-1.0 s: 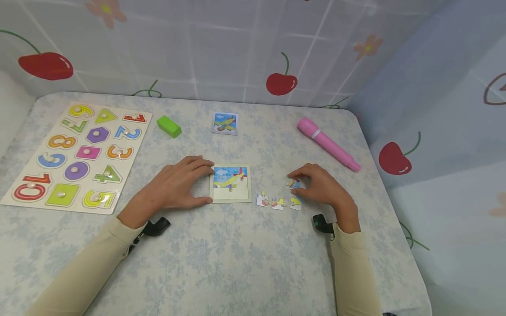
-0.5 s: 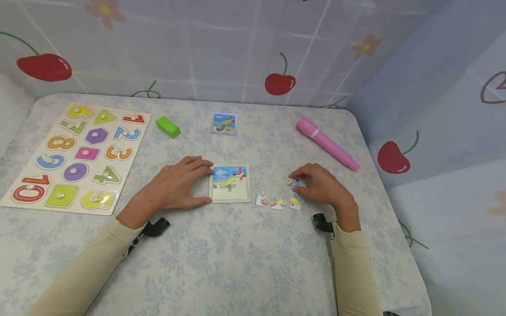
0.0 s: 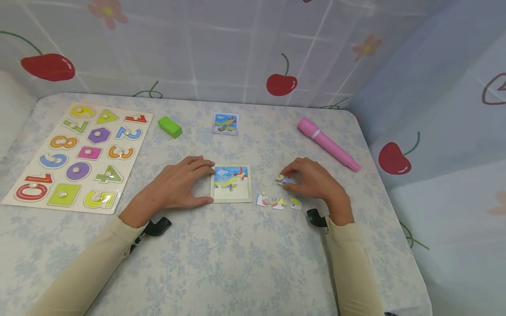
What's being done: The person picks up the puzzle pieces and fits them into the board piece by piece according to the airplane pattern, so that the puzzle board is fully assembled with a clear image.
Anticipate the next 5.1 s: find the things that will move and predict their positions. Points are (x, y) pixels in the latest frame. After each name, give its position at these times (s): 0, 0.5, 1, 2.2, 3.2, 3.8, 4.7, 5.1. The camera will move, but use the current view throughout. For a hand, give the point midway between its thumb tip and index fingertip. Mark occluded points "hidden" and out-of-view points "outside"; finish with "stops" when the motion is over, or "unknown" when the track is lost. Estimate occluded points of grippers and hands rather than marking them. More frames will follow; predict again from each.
blue jigsaw piece: (285, 180) (267, 178) (256, 179) (243, 184) stops
right hand: (285, 182) (269, 180) (258, 180) (244, 184) (246, 182) (257, 185) (264, 203) (262, 200)

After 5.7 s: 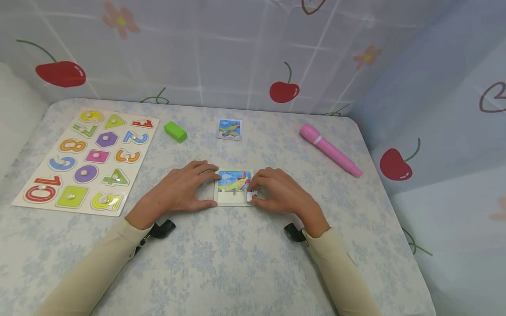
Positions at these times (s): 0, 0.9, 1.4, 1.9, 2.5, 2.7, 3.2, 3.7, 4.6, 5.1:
white and red jigsaw piece: (251, 197) (225, 197) stops
yellow and red jigsaw piece: (280, 207) (280, 207) (280, 207) (280, 207) (280, 207) (280, 207) (280, 207) (283, 208) (256, 197) (241, 195)
right hand: (253, 198) (227, 198) (225, 199) (227, 199) (254, 194) (264, 195) (277, 204) (281, 211) (256, 200) (243, 198)

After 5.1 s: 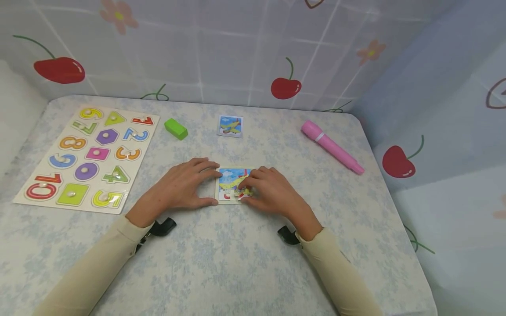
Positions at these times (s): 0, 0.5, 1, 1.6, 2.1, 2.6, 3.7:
right hand: (244, 196) (238, 196) (236, 198) (249, 193) (264, 193) (280, 196) (303, 209)

